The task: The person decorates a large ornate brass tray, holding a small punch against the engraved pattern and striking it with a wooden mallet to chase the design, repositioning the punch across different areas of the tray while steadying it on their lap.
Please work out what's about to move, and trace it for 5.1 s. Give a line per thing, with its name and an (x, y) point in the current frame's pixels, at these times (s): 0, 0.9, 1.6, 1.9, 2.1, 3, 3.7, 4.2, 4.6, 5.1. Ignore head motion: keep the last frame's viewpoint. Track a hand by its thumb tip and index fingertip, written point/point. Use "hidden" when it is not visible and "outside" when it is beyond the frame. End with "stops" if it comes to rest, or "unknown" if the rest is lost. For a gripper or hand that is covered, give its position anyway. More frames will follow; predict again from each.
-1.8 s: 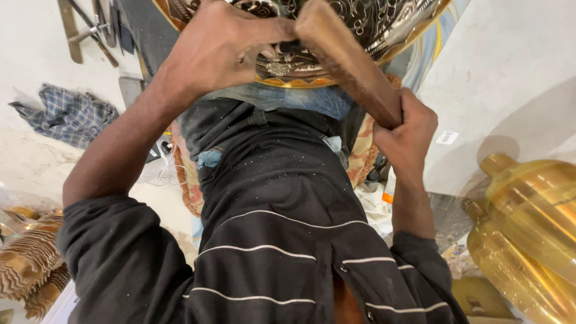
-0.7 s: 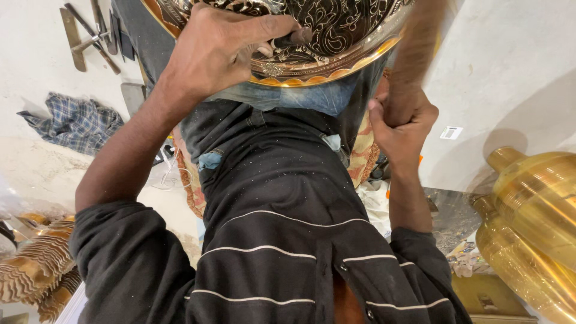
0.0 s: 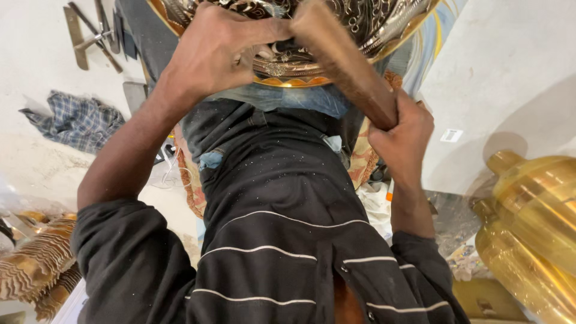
wooden mallet stick: (349, 68) (429, 57) (371, 55) (351, 59) (358, 62) (421, 65) (492, 69) (351, 55) (417, 47) (382, 41)
small dark metal punch: (284, 44) (292, 39) (293, 39) (286, 42) (289, 41) (293, 38) (294, 39) (280, 42) (298, 37) (303, 36)
left hand: (246, 48)/(287, 28) (246, 44)/(287, 22) (248, 46)/(289, 27) (249, 47)/(291, 23) (244, 49)/(290, 26) (248, 44)/(290, 20) (251, 45)/(294, 22) (252, 47)/(289, 23) (254, 40)/(295, 20) (258, 40)/(298, 20)
right hand: (375, 120)/(385, 110) (380, 96)/(396, 99) (373, 104)/(390, 100) (381, 106)/(391, 90) (382, 110)/(392, 104) (388, 100)/(402, 97) (391, 94)/(406, 95) (392, 96)/(399, 90) (395, 96)/(406, 88) (377, 84)/(398, 91)

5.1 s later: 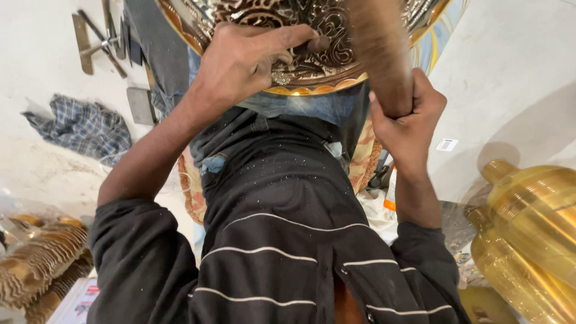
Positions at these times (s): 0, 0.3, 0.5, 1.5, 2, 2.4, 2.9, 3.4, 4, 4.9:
wooden mallet stick: (383, 52) (353, 45) (431, 31) (457, 52) (412, 112) (370, 113) (395, 127) (410, 137) (374, 113) (401, 133)
small dark metal punch: (308, 46) (297, 42) (316, 47) (301, 17) (332, 68) (328, 82) (324, 86) (322, 84) stops
left hand: (264, 49)/(304, 31) (273, 57)/(316, 26) (278, 52)/(318, 32) (291, 43)/outside (318, 77)/(349, 56) (304, 81)/(341, 77) (301, 79)/(337, 79) (301, 83)/(337, 76) (303, 86)/(327, 81) (295, 83)/(332, 81)
right hand: (377, 93)/(397, 100) (385, 87)/(398, 82) (386, 90)/(403, 83) (363, 112)/(375, 106) (362, 135)/(372, 136) (347, 141)/(363, 139) (357, 137)/(366, 142) (360, 132)/(372, 140) (360, 137)/(369, 130) (358, 131)/(369, 137)

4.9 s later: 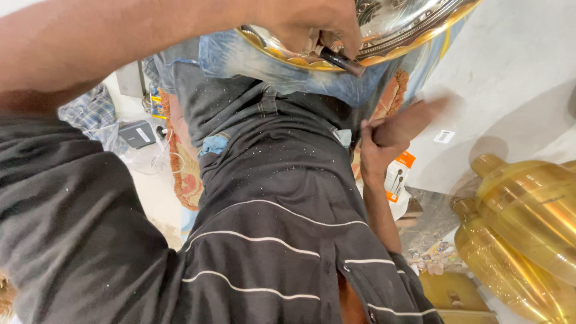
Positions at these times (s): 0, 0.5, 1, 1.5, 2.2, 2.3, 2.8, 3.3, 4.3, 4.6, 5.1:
wooden mallet stick: (412, 121) (386, 107) (376, 94) (400, 105) (400, 118) (375, 102) (408, 118) (435, 141) (408, 121) (380, 101) (393, 100)
left hand: (313, 58)/(353, 59) (313, 52)/(355, 55) (307, 52)/(344, 52) (333, 62)/(355, 59) (317, 57)/(338, 58) (318, 57)/(349, 62) (314, 68)/(358, 68) (328, 65)/(365, 60) (323, 66)/(363, 65) (325, 66)/(368, 64) (330, 65)/(367, 58)
right hand: (367, 117)/(377, 124) (362, 120)/(376, 112) (363, 125)/(372, 120) (366, 119)/(375, 121) (367, 110)/(370, 118) (365, 118)/(373, 114) (375, 109)/(380, 113) (381, 111)/(393, 118) (375, 113)/(383, 118) (368, 118)/(381, 102) (373, 113)/(386, 116)

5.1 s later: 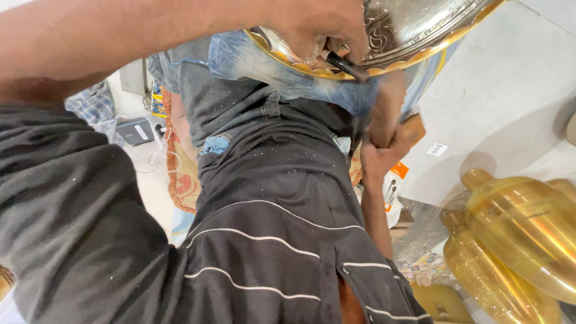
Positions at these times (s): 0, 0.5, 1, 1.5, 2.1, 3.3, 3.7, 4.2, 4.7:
wooden mallet stick: (387, 110) (405, 114) (406, 124) (407, 127) (406, 126) (414, 128) (392, 106) (428, 133) (431, 133)
small dark metal punch: (344, 65) (349, 64) (344, 64) (344, 63) (343, 66) (350, 64) (357, 65) (352, 65) (355, 60)
left hand: (327, 72)/(362, 67) (327, 63)/(369, 68) (327, 70)/(372, 73) (326, 66)/(371, 72) (315, 60)/(346, 66) (322, 48)/(363, 59) (325, 42)/(367, 59) (322, 53)/(366, 59) (327, 55)/(373, 61)
right hand: (367, 122)/(380, 125) (361, 122)/(367, 129) (374, 114)/(379, 122) (371, 116)/(376, 123) (371, 114)/(378, 122) (370, 116)/(375, 124) (368, 118)/(390, 112) (378, 116)/(382, 119) (375, 117)/(384, 122)

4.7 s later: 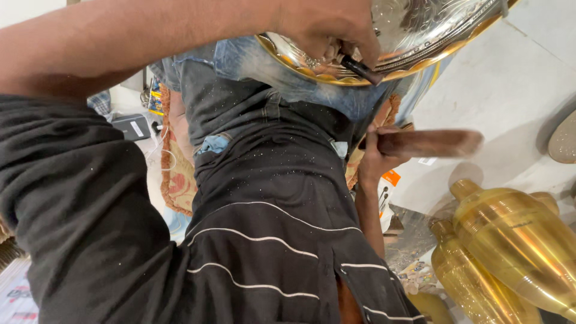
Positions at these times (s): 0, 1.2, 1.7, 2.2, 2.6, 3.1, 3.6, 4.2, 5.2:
wooden mallet stick: (427, 143) (438, 136) (398, 105) (429, 106) (444, 119) (408, 99) (400, 95) (435, 75) (389, 39)
small dark metal punch: (359, 69) (365, 65) (361, 61) (366, 60) (367, 57) (367, 52) outside outside (341, 27)
left hand: (332, 62)/(376, 71) (326, 60)/(381, 58) (325, 66)/(370, 56) (331, 52)/(385, 57) (328, 45)/(381, 47) (334, 49)/(384, 43) outside outside (302, 37)/(343, 9)
right hand: (373, 125)/(382, 130) (382, 120)/(396, 124) (376, 124)/(380, 118) (387, 121)/(395, 125) (386, 125)/(393, 132) (387, 135)/(391, 134) (383, 91)/(381, 85) (373, 94)/(374, 92) (387, 104)/(412, 81)

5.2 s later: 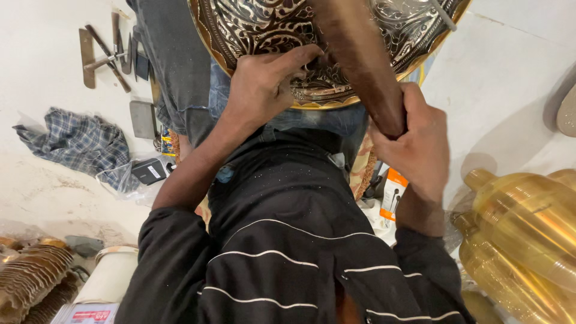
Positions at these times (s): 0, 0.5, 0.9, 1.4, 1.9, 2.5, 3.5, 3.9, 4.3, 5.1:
wooden mallet stick: (362, 63) (351, 50) (417, 48) (423, 82) (383, 62) (395, 67) (330, 31) (360, 28) (326, 37) (350, 27)
small dark metal punch: (317, 60) (313, 62) (299, 51) (315, 50) (326, 67) (337, 52) (335, 60) (335, 64) stops
left hand: (286, 73)/(315, 47) (289, 76)/(320, 43) (291, 56)/(302, 34) (307, 67)/(321, 34) (297, 79)/(326, 51) (319, 76)/(342, 36) (312, 76)/(330, 64) (313, 78)/(335, 51) (315, 77)/(334, 54) (308, 85)/(332, 53)
right hand: (372, 119)/(390, 96) (380, 107)/(394, 82) (364, 97)/(391, 69) (358, 133)/(369, 130) (350, 115)/(368, 106) (352, 123)/(366, 116) (409, 92)/(427, 69) (410, 80)/(428, 55) (416, 91)/(431, 61) (405, 84)/(429, 57)

